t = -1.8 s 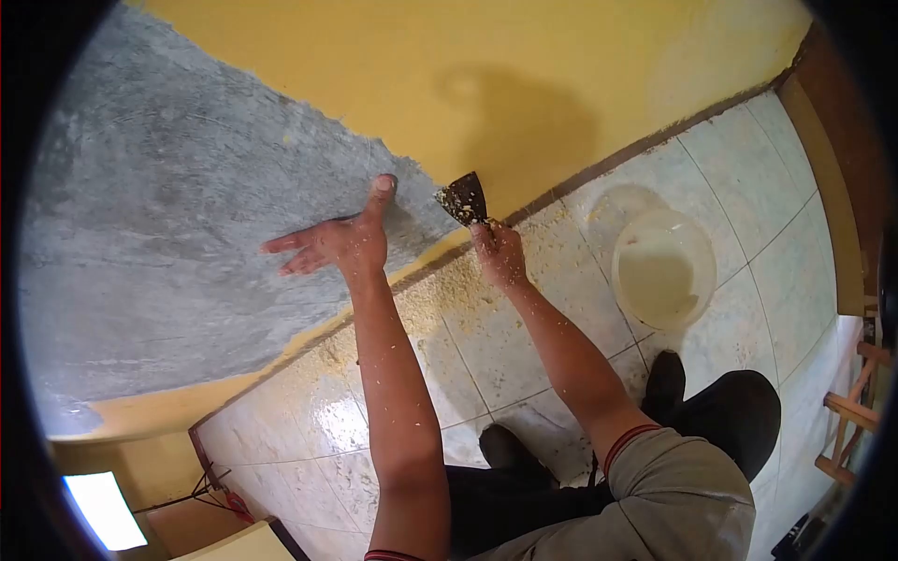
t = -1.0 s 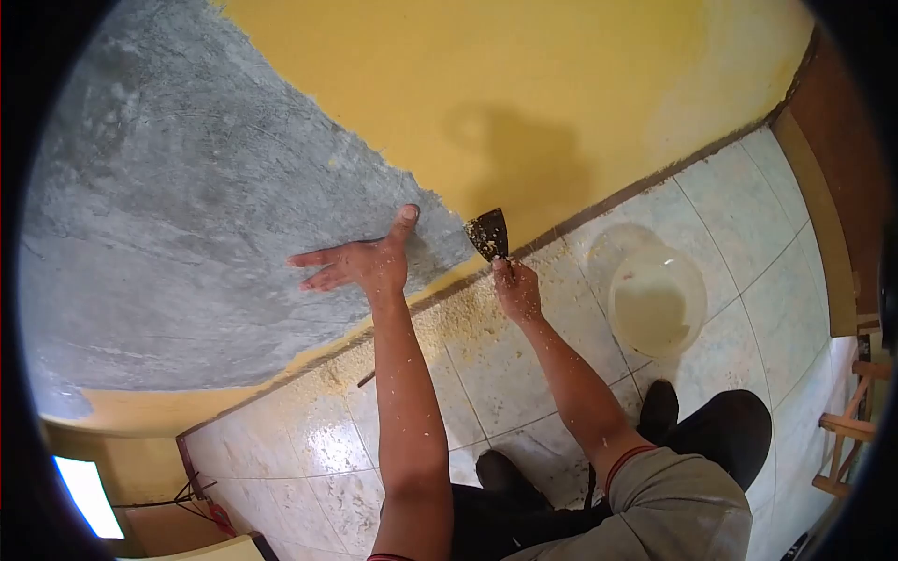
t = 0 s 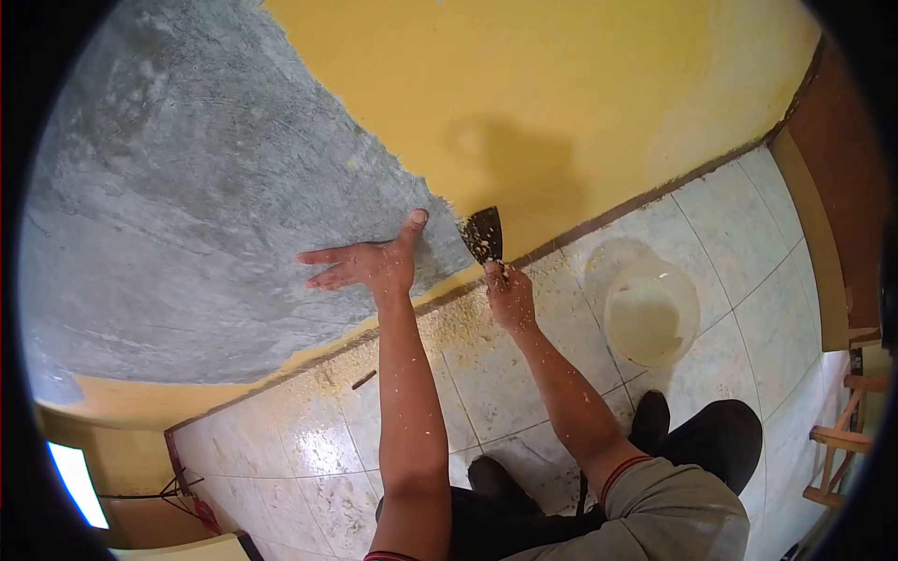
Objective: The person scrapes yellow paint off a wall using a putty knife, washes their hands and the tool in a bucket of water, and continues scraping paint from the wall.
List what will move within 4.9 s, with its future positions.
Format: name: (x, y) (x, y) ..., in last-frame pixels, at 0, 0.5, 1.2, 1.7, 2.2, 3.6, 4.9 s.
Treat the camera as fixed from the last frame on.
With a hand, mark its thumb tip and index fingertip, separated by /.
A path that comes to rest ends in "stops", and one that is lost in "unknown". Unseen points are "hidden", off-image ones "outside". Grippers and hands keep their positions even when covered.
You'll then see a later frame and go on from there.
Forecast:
putty knife with yellow handle: (488, 251) (481, 225) (469, 230) (466, 232) (470, 233) (451, 218) (465, 209)
right hand: (484, 261)/(486, 274) (477, 246)/(474, 258) (467, 248)/(471, 272) (462, 244)/(473, 279) (467, 246)/(474, 276) (450, 244)/(450, 245) (461, 228)/(465, 248)

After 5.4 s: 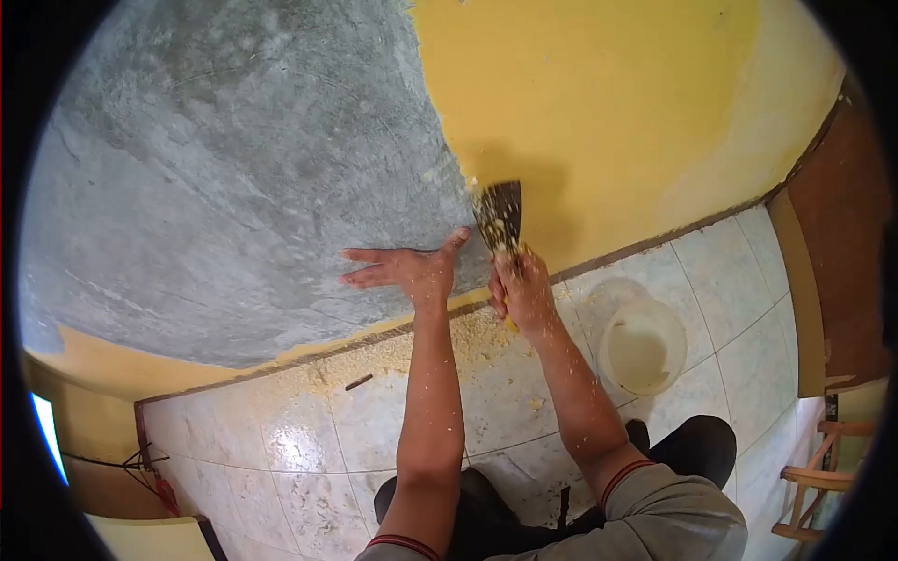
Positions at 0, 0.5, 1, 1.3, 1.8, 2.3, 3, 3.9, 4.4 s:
putty knife with yellow handle: (504, 238) (495, 217) (497, 211) (503, 234) (488, 174) (521, 352) (583, 291) (685, 292) (690, 225)
left hand: (461, 230)/(342, 256) (462, 231)/(344, 258) (463, 230)/(343, 255) (464, 230)/(346, 254) (464, 232)/(342, 258) (449, 200)/(331, 229) (474, 400)/(479, 368) (632, 369)/(626, 368) (656, 354)/(653, 351)
right hand: (496, 246)/(493, 264) (491, 226)/(485, 252) (489, 221)/(488, 240) (498, 245)/(492, 262) (486, 200)/(484, 221) (520, 363)/(533, 362) (593, 303)/(597, 294) (688, 301)/(695, 301) (691, 239)/(695, 237)

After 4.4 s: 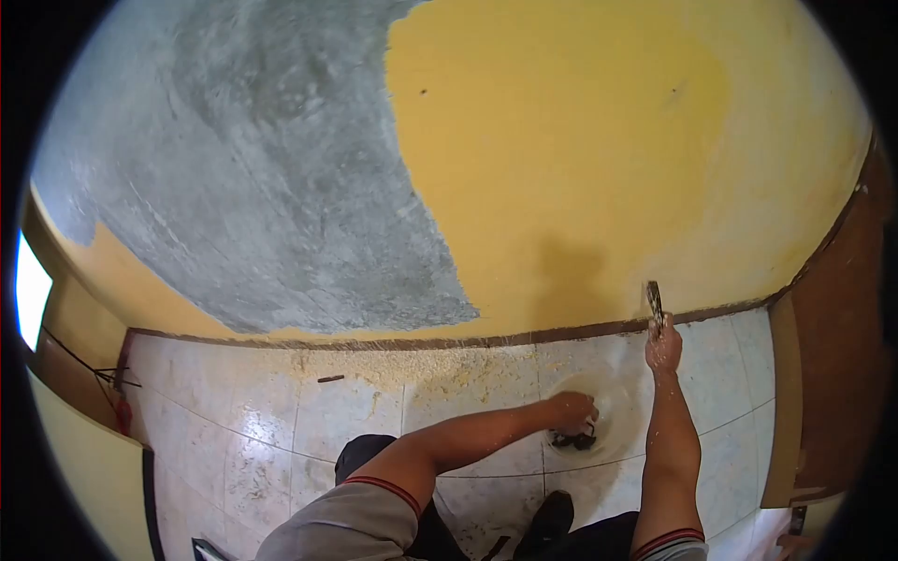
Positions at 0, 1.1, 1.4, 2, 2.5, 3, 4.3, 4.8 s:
putty knife with yellow handle: (655, 309) (452, 249) (448, 255) (444, 247) (429, 196) (437, 234) (433, 234) (440, 222)
left hand: (590, 423)/(590, 421) (410, 219)/(322, 206) stops
right hand: (653, 322)/(659, 321) (441, 267)/(462, 235) (438, 265)/(459, 235) (434, 252)/(453, 221) (408, 213)/(439, 186) (427, 241)/(448, 206) (420, 244)/(440, 213) (425, 236)/(452, 207)

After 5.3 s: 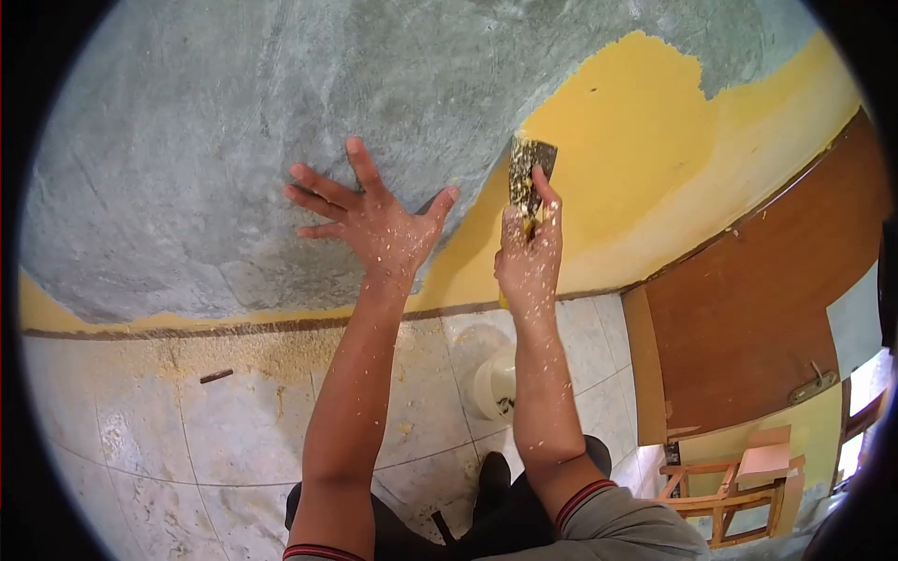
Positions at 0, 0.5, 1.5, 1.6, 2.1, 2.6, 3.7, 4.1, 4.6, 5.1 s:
putty knife with yellow handle: (526, 194) (525, 204) (541, 187) (545, 186) (549, 181) (584, 150) (592, 139) (530, 322) stops
right hand: (512, 211)/(536, 173) (512, 215)/(536, 177) (526, 201)/(549, 163) (528, 201)/(555, 162) (542, 194)/(567, 159) (571, 168)/(593, 132) (582, 168)/(602, 123) (528, 328)/(519, 315) (522, 330)/(522, 320) (521, 336)/(522, 326)

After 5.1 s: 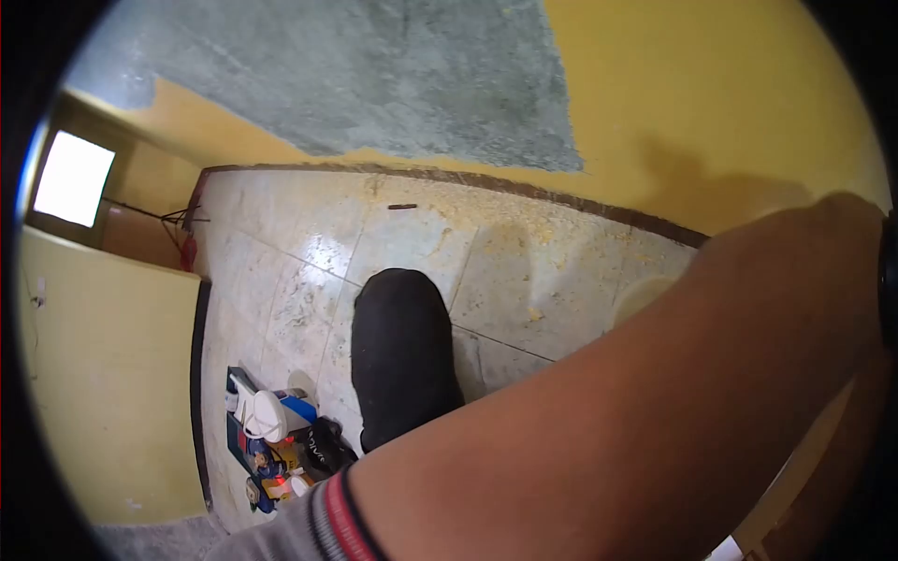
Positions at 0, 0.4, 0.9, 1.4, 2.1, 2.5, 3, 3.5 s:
putty knife with yellow handle: (725, 285) (729, 285) (720, 253) (649, 343) hidden hidden hidden hidden
dark wet rag: (634, 355) (634, 355) (634, 355) (634, 355) (634, 355) (625, 352) (651, 349) (634, 352)
left hand: (706, 290)/(696, 254) (680, 244)/(671, 219) (495, 245)/(517, 221) (522, 251)/(536, 227) (614, 329)/(625, 323) (616, 348)/(615, 345) (656, 335)/(651, 331) (621, 330)/(623, 321)
right hand: (711, 300)/(720, 290) (721, 290)/(737, 272) (713, 277)/(721, 241) (644, 344)/(643, 330) (639, 331)/(643, 321) (661, 340)/(662, 335) stops

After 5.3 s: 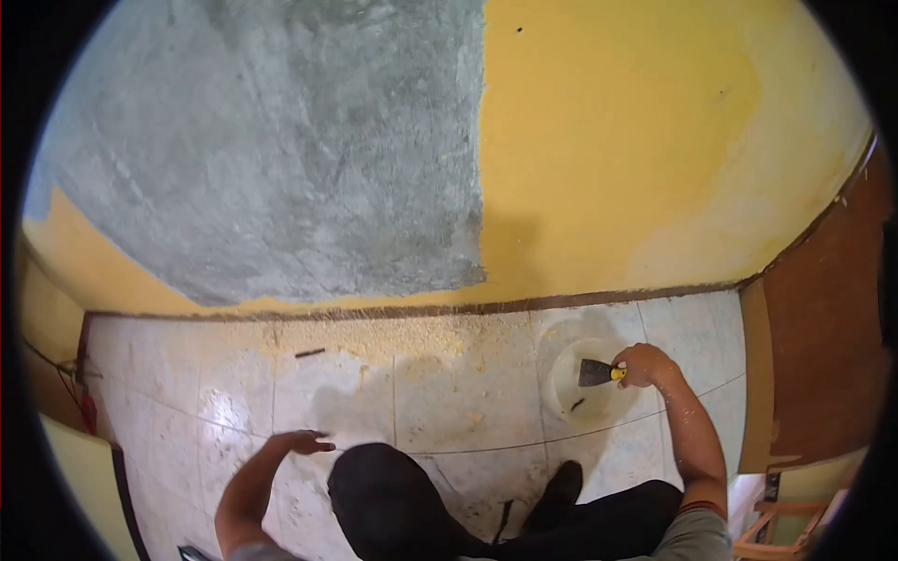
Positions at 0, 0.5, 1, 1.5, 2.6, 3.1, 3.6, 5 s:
putty knife with yellow handle: (605, 373) (590, 368) (539, 251) (499, 230) (498, 231) (505, 187) (498, 183) (501, 193)
left hand: (329, 453)/(328, 431) (515, 536)/(559, 526) (355, 221)/(335, 183) (475, 218)/(399, 181) stops
right hand: (624, 390)/(616, 366) (610, 384)/(604, 364) (555, 275)/(553, 243) (501, 259)/(512, 228) (497, 256)/(502, 228) (500, 220)/(504, 194) (500, 216)/(504, 184) (502, 224)/(503, 194)

